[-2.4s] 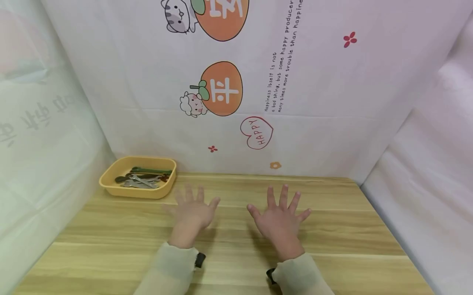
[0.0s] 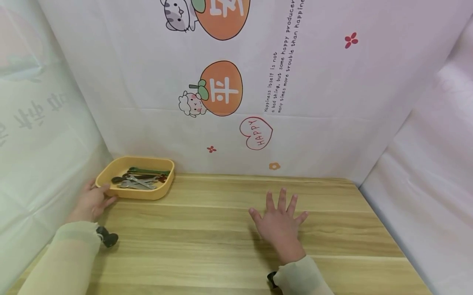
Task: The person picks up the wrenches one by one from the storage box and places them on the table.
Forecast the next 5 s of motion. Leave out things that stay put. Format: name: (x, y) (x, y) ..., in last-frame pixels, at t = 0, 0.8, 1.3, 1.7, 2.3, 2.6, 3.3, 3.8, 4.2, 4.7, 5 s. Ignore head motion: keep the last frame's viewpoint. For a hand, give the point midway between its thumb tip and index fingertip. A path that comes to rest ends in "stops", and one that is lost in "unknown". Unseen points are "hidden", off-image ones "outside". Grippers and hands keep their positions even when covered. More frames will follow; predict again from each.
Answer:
yellow plastic storage box: (136, 178) (140, 180) (148, 183) (157, 187) (171, 191) (176, 193) (193, 198) (204, 204) (210, 207) stops
left hand: (109, 179) (112, 184) (120, 189) (128, 193) (143, 197) (149, 199) (166, 205) (176, 210) (181, 211) (180, 196) (180, 198)

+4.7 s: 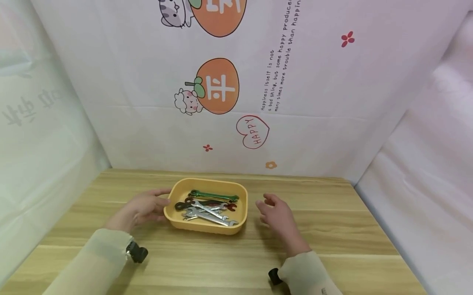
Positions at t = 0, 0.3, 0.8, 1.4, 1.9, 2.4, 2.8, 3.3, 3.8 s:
yellow plastic storage box: (206, 206) (207, 205) (216, 208) (228, 212) (236, 214) (240, 217) (243, 221) stops
left hand: (175, 195) (176, 197) (183, 201) (195, 203) (202, 206) (204, 210) (207, 213) stops
right hand: (264, 196) (260, 199) (259, 198) (269, 199) (277, 201) (281, 204) (285, 207) stops

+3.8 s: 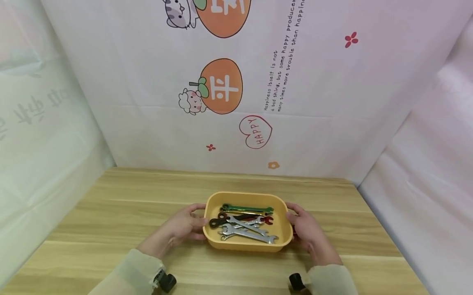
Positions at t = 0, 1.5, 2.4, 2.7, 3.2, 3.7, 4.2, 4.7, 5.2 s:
small silver open-end wrench: (247, 225) (247, 225) (247, 225) (247, 225) (248, 228) (246, 227) (247, 226) (243, 211) (241, 204)
left hand: (213, 214) (252, 197) (261, 216) (257, 219) (254, 220) (255, 218) (254, 219) (251, 208) (250, 199)

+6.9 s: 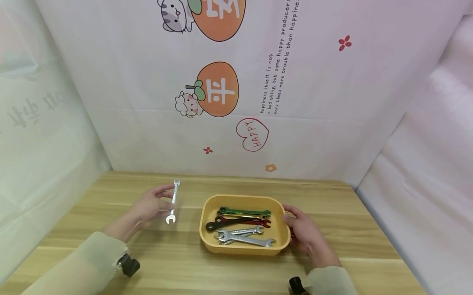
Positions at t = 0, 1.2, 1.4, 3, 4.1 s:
small silver open-end wrench: (174, 202) (110, 230) (106, 232) (99, 232) hidden
left hand: (180, 196) (115, 222) (111, 224) (103, 226) (179, 188)

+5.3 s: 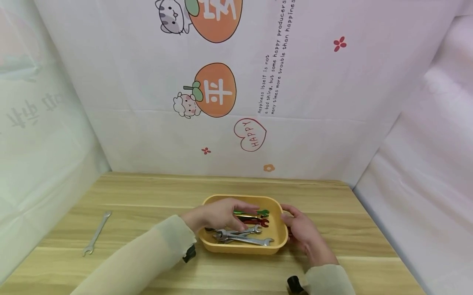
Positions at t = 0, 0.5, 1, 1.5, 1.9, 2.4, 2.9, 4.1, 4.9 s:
large silver open-end wrench: (245, 239) (245, 239) (245, 239) (245, 238) (245, 236) (245, 236) (245, 233) (238, 208) (224, 203)
left hand: (257, 221) (256, 226) (254, 231) (252, 236) (250, 235) (251, 233) (250, 233) (245, 204) (230, 195)

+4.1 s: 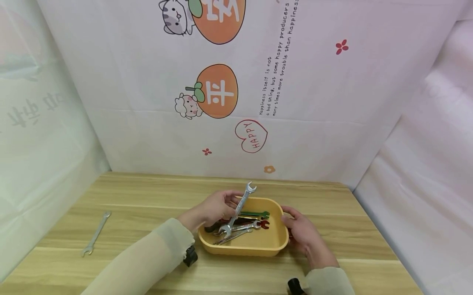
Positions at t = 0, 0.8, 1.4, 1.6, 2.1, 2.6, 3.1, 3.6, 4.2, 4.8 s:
large silver open-end wrench: (239, 209) (225, 204) (189, 200) (177, 207) (156, 224) (132, 232) (122, 234) (116, 235) (116, 237) (112, 235)
left hand: (246, 206) (231, 196) (193, 193) (182, 200) (161, 215) (137, 223) (126, 226) (121, 227) (117, 230) (110, 215)

